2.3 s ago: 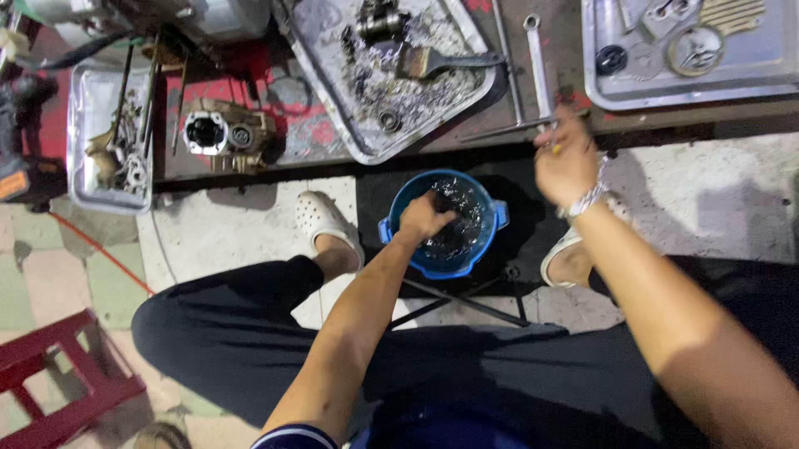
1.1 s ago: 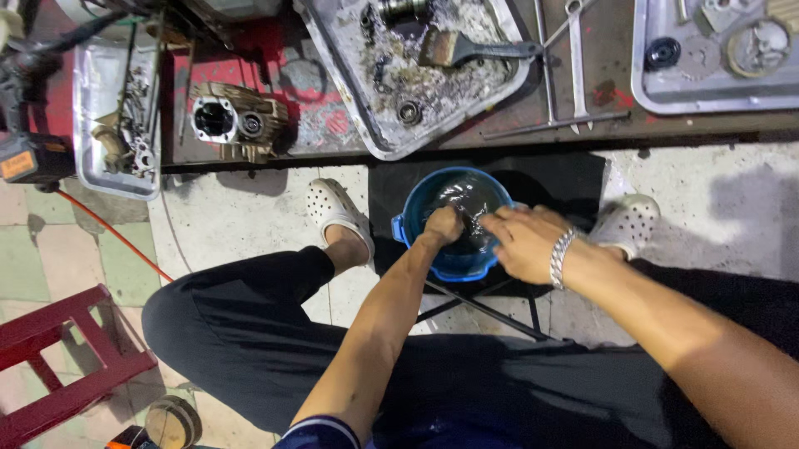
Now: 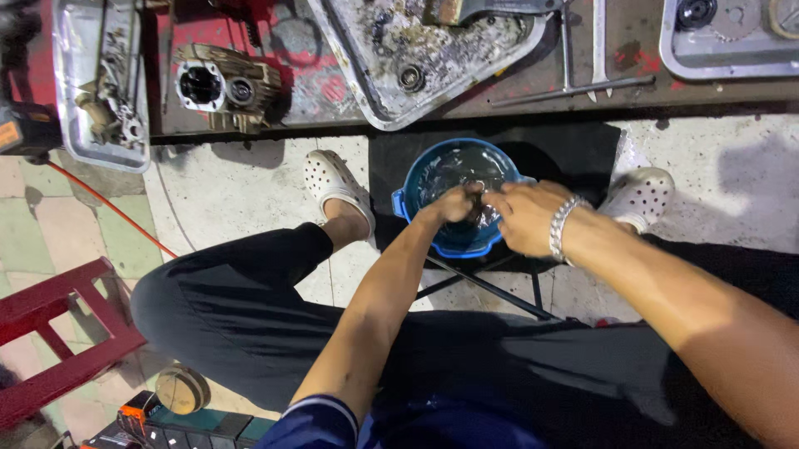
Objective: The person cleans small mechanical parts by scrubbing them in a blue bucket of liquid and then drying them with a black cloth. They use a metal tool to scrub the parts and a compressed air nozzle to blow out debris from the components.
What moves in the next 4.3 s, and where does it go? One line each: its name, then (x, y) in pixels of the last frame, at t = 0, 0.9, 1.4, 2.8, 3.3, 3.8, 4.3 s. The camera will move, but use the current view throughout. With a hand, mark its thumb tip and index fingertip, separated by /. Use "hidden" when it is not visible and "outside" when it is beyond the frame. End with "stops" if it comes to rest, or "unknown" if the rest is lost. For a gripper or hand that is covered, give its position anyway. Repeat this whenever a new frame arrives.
left hand: (472, 203)/(484, 197) (489, 225)/(484, 218) (462, 238)/(461, 229) (468, 241)/(465, 233) (482, 245)/(479, 236) (472, 249)/(472, 234) (464, 256)/(468, 265)
right hand: (504, 225)/(490, 195) (502, 268)/(492, 233) (501, 262)/(494, 232) (496, 271)/(489, 241) (493, 269)/(486, 241) (505, 270)/(499, 237) (491, 276)/(481, 267)

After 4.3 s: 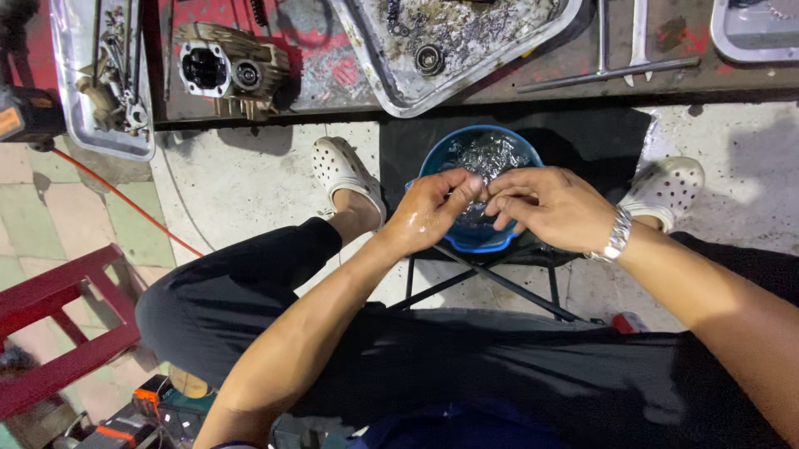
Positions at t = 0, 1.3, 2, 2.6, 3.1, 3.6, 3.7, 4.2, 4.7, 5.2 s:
air blow gun with orange hose: hidden hidden hidden (324, 221) (324, 221) (334, 194) (333, 196) (358, 181) (383, 237) (381, 238)
short steel pin: (484, 191) (490, 197) hidden hidden hidden hidden hidden hidden (349, 132) (334, 116)
left hand: (475, 184)/(477, 195) (491, 205)/(489, 193) (473, 206)/(467, 201) (472, 179)/(473, 175) (454, 157)/(460, 152) (356, 179)/(345, 180) (355, 186)/(340, 182) (367, 146)/(357, 150) (341, 118)/(356, 123) (327, 96)/(336, 97)
right hand: (503, 206)/(490, 197) (512, 208)/(506, 196) (515, 181)/(514, 162) (504, 163)/(505, 141) (451, 200)/(446, 193) (391, 224)/(387, 218) (393, 223)/(388, 217) (374, 210)/(386, 176) (393, 183)/(386, 167) (380, 193)/(376, 193)

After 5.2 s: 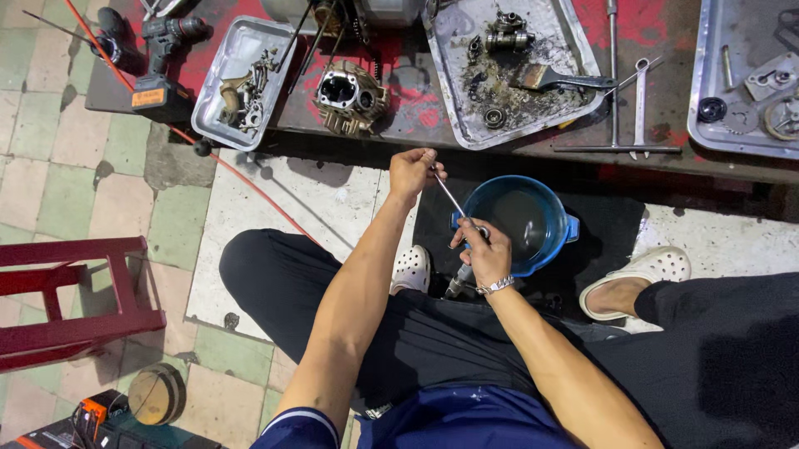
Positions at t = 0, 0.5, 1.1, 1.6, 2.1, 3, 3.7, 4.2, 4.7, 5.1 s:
air blow gun with orange hose: (476, 237) (471, 234) (473, 232) (472, 225) stops
left hand: (433, 150)/(438, 154) (431, 153)/(439, 155) (438, 155)/(437, 155) (435, 165)/(440, 155) (428, 166)/(439, 156) (428, 137)/(437, 146) (427, 135)/(433, 144) (433, 138)/(442, 147) (438, 139)/(443, 148) (443, 150)/(443, 148)

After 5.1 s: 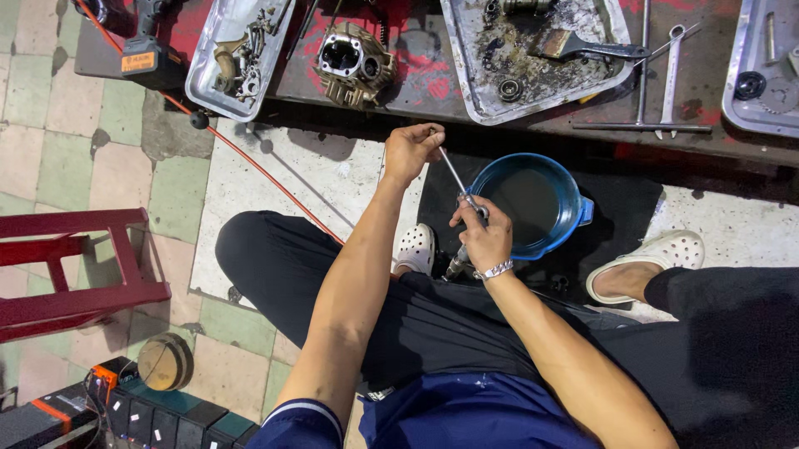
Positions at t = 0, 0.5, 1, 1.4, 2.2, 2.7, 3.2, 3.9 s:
air blow gun with orange hose: (476, 212) (478, 213) (477, 214) (485, 230) (491, 278) (487, 211) (498, 226) (599, 209)
black and orange impact driver: hidden hidden hidden hidden hidden hidden (319, 156) (311, 197)
left hand: (441, 134)/(442, 131) (446, 148)/(439, 133) (424, 150)/(424, 135) (400, 176)/(401, 185) (415, 124)/(407, 117) (382, 128)/(375, 112) (321, 182)/(320, 158) (269, 201)/(276, 197)
right hand: (460, 201)/(456, 203) (463, 200)/(458, 200) (470, 203)/(468, 200) (477, 210)/(473, 209) (487, 267)/(480, 264) (489, 196)/(483, 194) (499, 210)/(504, 197) (649, 176)/(603, 158)

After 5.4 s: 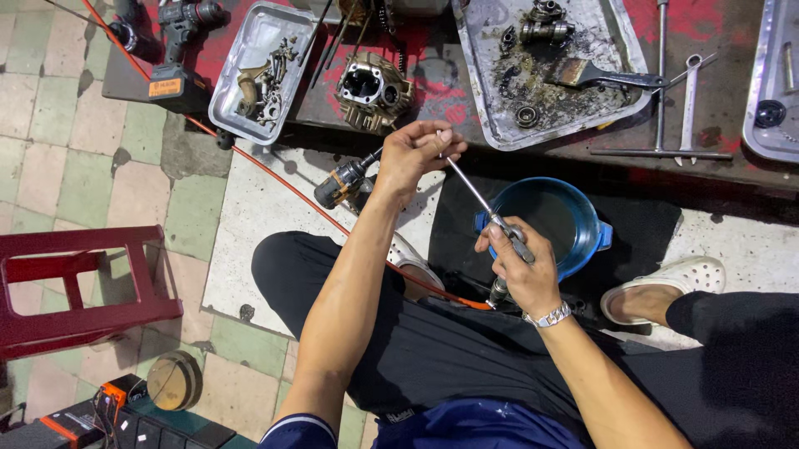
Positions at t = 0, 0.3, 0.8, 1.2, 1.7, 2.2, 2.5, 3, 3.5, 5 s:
air blow gun with orange hose: (509, 239) (510, 239) (512, 237) (513, 216) (529, 234) (540, 209) (530, 213) (523, 217) stops
short steel pin: (441, 137) (438, 138) (428, 95) (422, 62) (439, 83) (460, 108) (447, 129) (448, 136) (449, 140) (451, 143)
left hand: (445, 133)/(448, 128) (443, 131)/(445, 127) (434, 134)/(446, 119) (425, 152)/(420, 143) (427, 51)/(429, 41) (460, 108)/(467, 101) (447, 133)/(455, 117) (451, 148)/(449, 127) (448, 152)/(456, 130) (449, 138)/(446, 131)
right hand: (492, 227)/(484, 241) (491, 229)/(483, 242) (494, 227)/(485, 238) (503, 205)/(493, 196) (519, 221)/(505, 213) (531, 200)/(515, 191) (512, 209)/(499, 206) (503, 210)/(491, 210) (500, 207)/(489, 208) (499, 213)/(488, 215)

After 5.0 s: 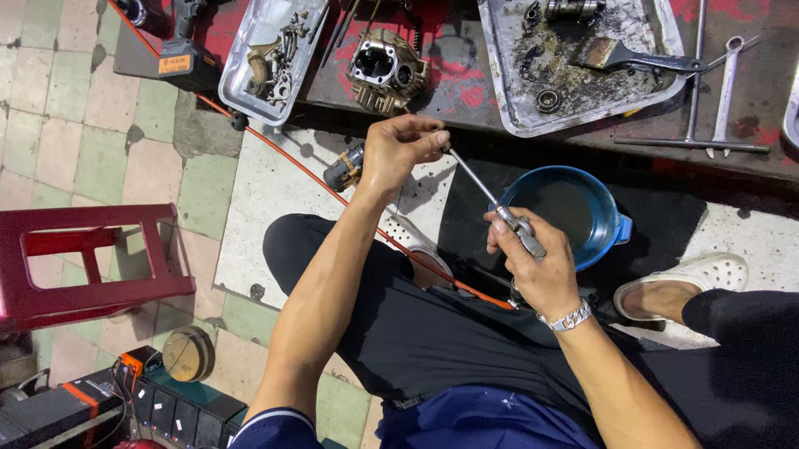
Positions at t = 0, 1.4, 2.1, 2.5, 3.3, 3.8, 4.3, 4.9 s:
air blow gun with orange hose: (518, 229) (559, 224) (552, 223) (581, 223) (542, 235) (586, 247) (587, 242) (625, 244)
short steel pin: (444, 142) (508, 132) (669, 118) (761, 109) stops
left hand: (443, 135)/(441, 126) (507, 143)/(511, 121) (704, 88)/(699, 81) (539, 128)/(543, 130) (693, 126)/(694, 101) (764, 46)/(783, 25) outside (755, 100)/(782, 72)
right hand: (496, 222)/(486, 223) (562, 203)/(552, 195) (558, 212)/(554, 205) (571, 206)/(579, 183) (546, 218)/(546, 208) (592, 225)/(572, 215) (595, 221)/(569, 214) (632, 220)/(611, 210)

